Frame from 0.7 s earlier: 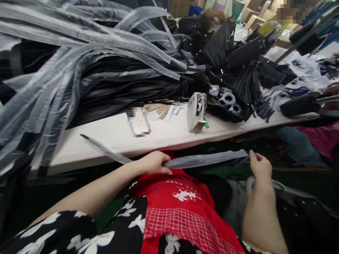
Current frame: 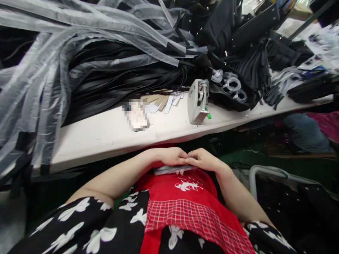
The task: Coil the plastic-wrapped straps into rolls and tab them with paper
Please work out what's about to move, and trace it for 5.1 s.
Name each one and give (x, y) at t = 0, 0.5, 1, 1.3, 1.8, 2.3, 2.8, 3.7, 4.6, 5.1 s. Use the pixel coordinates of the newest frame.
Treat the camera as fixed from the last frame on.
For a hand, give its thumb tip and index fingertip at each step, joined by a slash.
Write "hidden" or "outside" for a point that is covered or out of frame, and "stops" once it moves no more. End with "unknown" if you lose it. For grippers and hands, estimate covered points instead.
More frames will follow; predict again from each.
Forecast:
plastic-wrapped black strap: (174, 169) (197, 151) (191, 140) (203, 158) (184, 140) (199, 145) (206, 139) (202, 140) (195, 140) (191, 135)
left hand: (190, 165)/(184, 170) (174, 156)/(169, 162) (192, 115)/(194, 119) (195, 142)/(189, 149) (172, 101)/(177, 102) (201, 137)/(197, 153) (196, 139)/(190, 143) (200, 133)/(194, 152) (194, 138)/(181, 146) (191, 118)/(194, 134)
right hand: (190, 160)/(190, 163) (211, 147)/(212, 155) (186, 148)/(181, 158) (213, 132)/(212, 138) (187, 165)/(176, 173) (204, 142)/(204, 128) (227, 143)/(215, 150) (205, 147)/(205, 131) (198, 143)/(197, 143) (202, 132)/(187, 136)

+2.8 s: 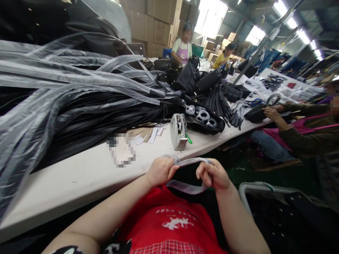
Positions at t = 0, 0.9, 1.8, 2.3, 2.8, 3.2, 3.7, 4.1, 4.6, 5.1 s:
plastic-wrapped black strap: (186, 164) (184, 165) (179, 166) (174, 162) (181, 160) (179, 164) (184, 194) (169, 202) (158, 205) (152, 203)
left hand: (178, 166)/(174, 170) (181, 159)/(179, 178) (178, 164)/(167, 175) (173, 147)/(177, 160) (173, 145)/(177, 152) (181, 152)/(181, 158) (184, 178)/(188, 170) (166, 188)/(170, 192) (159, 193)/(164, 196) (153, 191)/(159, 192)
right hand: (202, 165)/(195, 173) (188, 172)/(186, 157) (183, 169)/(183, 169) (184, 158)/(172, 164) (183, 162)/(180, 160) (179, 168)/(178, 165) (185, 192)/(184, 192) (169, 206)/(169, 205) (155, 182)/(156, 179) (154, 142)/(155, 142)

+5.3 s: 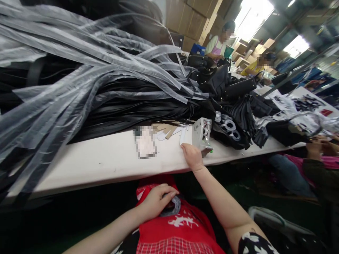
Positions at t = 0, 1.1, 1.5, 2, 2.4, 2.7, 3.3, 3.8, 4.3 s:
plastic-wrapped black strap: (172, 206) (178, 211) (179, 210) (180, 209) (178, 208) (180, 208) stops
white paper strip: (183, 138) (195, 145) (199, 199) (199, 186) (203, 210) (207, 222) (204, 223) (188, 215) (187, 199)
long white paper strip: (188, 138) (196, 144) (194, 154) stops
left hand: (175, 193)/(179, 195) (183, 194)/(186, 199) (186, 190)/(188, 198) (186, 191)/(188, 198) (185, 188)/(188, 197) (186, 190)/(189, 196) (189, 190)/(190, 196) (188, 192)/(190, 196) (189, 193)/(190, 199)
right hand: (182, 147)/(180, 146) (204, 154)/(200, 150) (217, 201)/(216, 193) (214, 192)/(213, 188) (216, 210)/(219, 214) (219, 228)/(223, 236) (215, 231)/(222, 240) (194, 209)/(198, 214) (190, 198)/(193, 199)

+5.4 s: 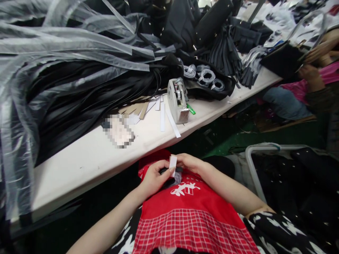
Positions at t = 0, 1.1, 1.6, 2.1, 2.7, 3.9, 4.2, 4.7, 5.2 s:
plastic-wrapped black strap: (175, 174) (176, 178) (161, 165) (161, 149) (160, 145) (170, 140) (175, 143) (166, 151) (180, 155)
white paper strip: (173, 164) (175, 166) (168, 158) (163, 143) (162, 141) (171, 138) (176, 142) (163, 143) (178, 144)
green lighter: (191, 109) (191, 109) (191, 109) (191, 109) (191, 109) (191, 109) (191, 109) (189, 108) (202, 138)
left hand: (174, 168)/(173, 172) (177, 171)/(170, 168) (166, 158)/(168, 155) (162, 139)/(166, 139) (160, 137)/(162, 137) unknown
right hand: (170, 156)/(171, 163) (174, 169)/(175, 167) (175, 167)/(163, 156) (192, 104)/(190, 104) (185, 114)/(187, 118) (169, 143)/(169, 145) (170, 143)/(176, 152) (192, 109)/(192, 105) (196, 142)/(198, 146)

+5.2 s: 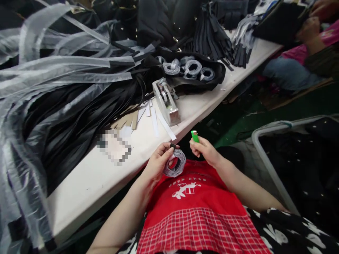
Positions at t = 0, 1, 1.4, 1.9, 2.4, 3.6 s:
plastic-wrapped black strap: (174, 162) (196, 161) (188, 157) (188, 152) (193, 152) (171, 146)
white paper strip: (171, 150) (192, 150) (200, 150) (200, 151) hidden hidden
green lighter: (195, 138) (208, 149) (211, 145) (208, 146) (207, 148) (187, 103)
left hand: (175, 149)/(174, 148) (208, 164)/(206, 164) (204, 150)/(202, 152) (203, 149)/(200, 151) (209, 150)/(206, 153) (171, 130)/(173, 132)
right hand: (191, 142)/(194, 146) (207, 154)/(214, 159) (224, 144)/(210, 149) (217, 146)/(211, 153) (218, 144)/(214, 158) (185, 120)/(181, 125)

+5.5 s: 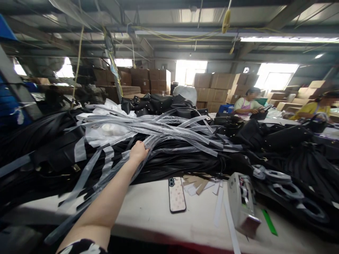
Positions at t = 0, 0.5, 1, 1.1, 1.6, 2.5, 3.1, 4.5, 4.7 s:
plastic-wrapped black strap: (142, 150) outside outside outside outside outside outside outside outside
left hand: (149, 148)/(146, 148) outside outside outside outside outside (254, 236)/outside outside outside

